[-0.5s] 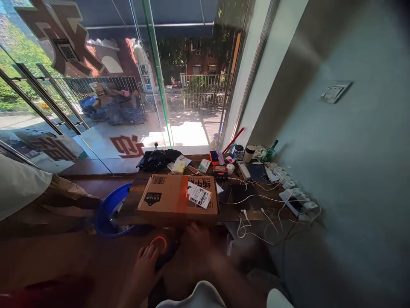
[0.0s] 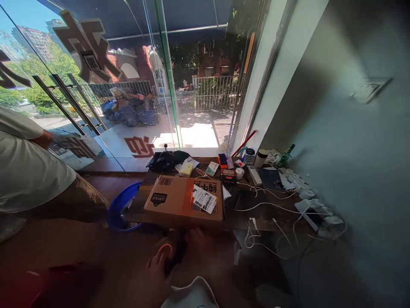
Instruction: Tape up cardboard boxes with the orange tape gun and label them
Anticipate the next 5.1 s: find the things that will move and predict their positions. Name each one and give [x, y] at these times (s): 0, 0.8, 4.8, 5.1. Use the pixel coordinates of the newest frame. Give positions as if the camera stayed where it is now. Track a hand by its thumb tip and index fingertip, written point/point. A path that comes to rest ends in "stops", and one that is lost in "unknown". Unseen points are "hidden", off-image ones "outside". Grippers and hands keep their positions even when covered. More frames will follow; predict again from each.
left hand: [172, 264]/[169, 250] [171, 257]/[166, 246] [180, 223]/[184, 224] [176, 222]/[178, 221]

